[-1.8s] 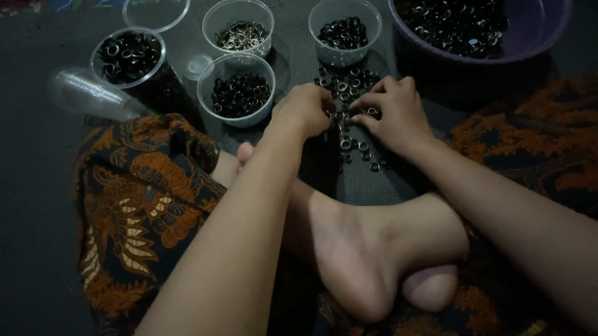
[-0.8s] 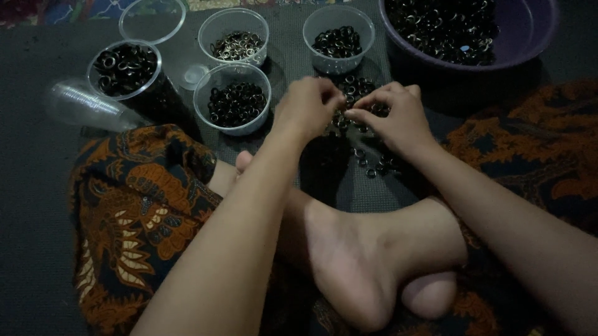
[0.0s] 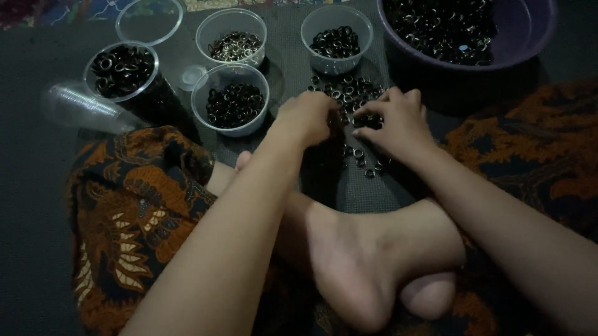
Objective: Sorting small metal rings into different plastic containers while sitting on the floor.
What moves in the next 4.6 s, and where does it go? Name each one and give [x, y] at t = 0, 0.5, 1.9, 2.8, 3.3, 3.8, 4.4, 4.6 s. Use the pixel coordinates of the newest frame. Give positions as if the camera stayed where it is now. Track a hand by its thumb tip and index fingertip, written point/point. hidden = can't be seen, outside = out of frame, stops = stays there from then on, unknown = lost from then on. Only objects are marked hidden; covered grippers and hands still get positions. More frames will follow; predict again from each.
left hand: [320, 125]/[334, 117] [302, 119]/[310, 117] [302, 61]/[311, 66] [298, 118]/[300, 124] [296, 123]/[298, 125] [299, 134]/[316, 115] [304, 131]/[322, 111] [302, 133]/[320, 121]
right hand: [359, 134]/[361, 119] [347, 147]/[342, 138] [341, 115]/[342, 113] [329, 132]/[334, 126] [364, 105]/[370, 100] [329, 137]/[324, 126] [376, 111]/[375, 104] [372, 110]/[374, 104]

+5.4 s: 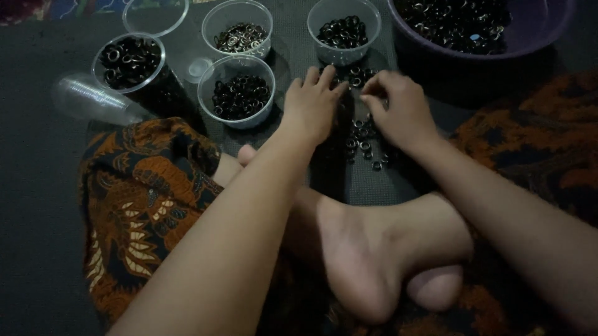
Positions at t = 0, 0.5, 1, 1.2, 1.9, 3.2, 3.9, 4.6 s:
small black metal ring: hidden hidden hidden hidden hidden [357, 83] [355, 73] [297, 24]
left hand: [328, 116]/[341, 85] [329, 95]/[329, 83] [329, 101]/[334, 81] [332, 101]/[333, 91] [316, 106]/[328, 90] [349, 101]/[354, 80] [347, 75]/[346, 79] [292, 30]/[296, 38]
right hand: [365, 100]/[366, 94] [356, 93]/[348, 83] [373, 97]/[374, 93] [374, 101]/[371, 96] [373, 96]/[373, 92] [370, 85]/[367, 87] [359, 92]/[356, 85] [368, 96]/[366, 94]

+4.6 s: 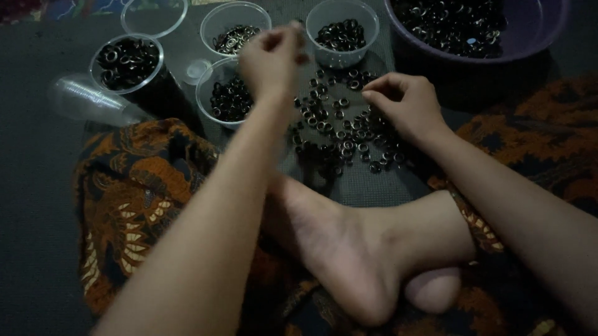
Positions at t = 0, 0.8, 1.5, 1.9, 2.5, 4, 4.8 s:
left hand: [293, 30]/[298, 38] [323, 118]/[329, 111] [363, 86]/[365, 85] [360, 82]/[367, 84] [357, 84]/[360, 75] [298, 69]/[302, 61] [330, 133]/[335, 125]
right hand: [369, 97]/[368, 95] [373, 118]/[372, 108] [368, 77]/[369, 72] [367, 92]/[364, 82] [368, 91]/[361, 76] [308, 10]/[314, 13] [368, 141]/[371, 112]

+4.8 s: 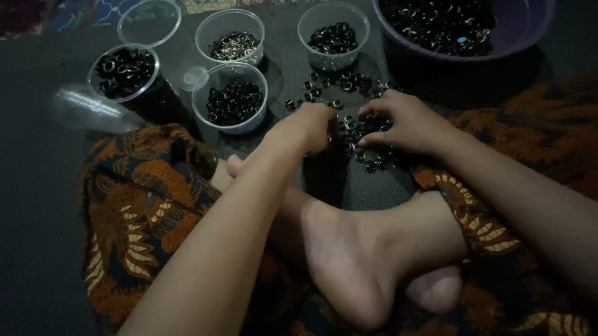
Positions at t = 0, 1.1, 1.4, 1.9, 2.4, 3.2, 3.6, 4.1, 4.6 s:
small black metal ring: hidden hidden [370, 97] [365, 92] [361, 99] [353, 98] hidden hidden hidden
left hand: [326, 139]/[330, 130] [323, 131]/[330, 129] [365, 106]/[361, 104] [362, 101]/[358, 101] [360, 106]/[357, 99] [351, 106]/[350, 111] [349, 130]/[346, 116] [339, 5]/[330, 20] [358, 119]/[362, 104]
right hand: [363, 145]/[365, 117] [373, 132]/[380, 126] [374, 90]/[375, 92] [371, 90]/[368, 93] [367, 96]/[366, 96] [389, 70]/[372, 82] [253, 62]/[253, 59] [411, 101]/[403, 96] [383, 120]/[382, 110]

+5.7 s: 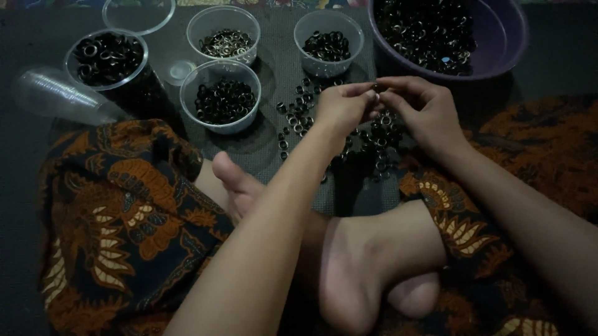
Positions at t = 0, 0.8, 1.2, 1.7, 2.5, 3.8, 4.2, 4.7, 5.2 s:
small silver metal ring: hidden hidden hidden hidden hidden [372, 85] [367, 89] [360, 86] [353, 84]
left hand: [371, 92]/[371, 89] [373, 90]/[378, 86] [371, 90]/[378, 85] [371, 90]/[376, 86] [375, 87]/[383, 86] [362, 79]/[376, 87] [361, 87]/[368, 91] [348, 88]/[351, 93] [344, 80]/[346, 88]
right hand: [383, 94]/[378, 82] [387, 92]/[390, 84] [392, 88]/[387, 86] [382, 96]/[381, 81] [384, 93]/[387, 78] [408, 77]/[396, 76] [395, 85]/[388, 84] [379, 76]/[379, 74] [358, 93]/[355, 76]

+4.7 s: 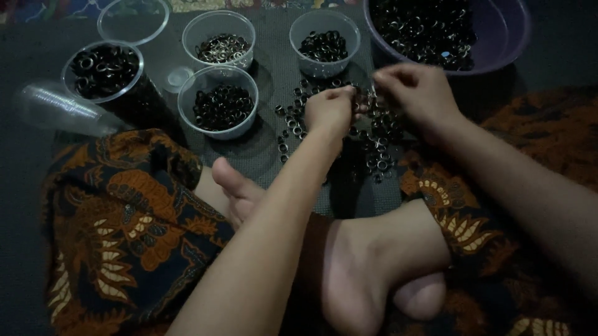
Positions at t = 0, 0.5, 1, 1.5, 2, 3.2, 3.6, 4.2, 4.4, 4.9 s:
small silver metal ring: [359, 88] [352, 86] [361, 91] [371, 96] hidden [361, 77] [331, 71] [253, 55] hidden hidden
left hand: [348, 91]/[351, 95] [343, 82]/[346, 91] [358, 88]/[361, 97] [371, 97]/[372, 101] [360, 100]/[368, 106] [308, 67]/[353, 61] [311, 71]/[360, 74] [338, 128]/[339, 125] [353, 117]/[356, 104] [360, 100]/[360, 90]
right hand: [378, 77]/[378, 75] [357, 96]/[354, 78] [383, 86]/[388, 81] [372, 96]/[379, 88] [387, 82]/[386, 79] [366, 56]/[364, 43] [349, 112]/[334, 95] [260, 56]/[258, 43] [272, 57]/[261, 38] [372, 108]/[369, 98]

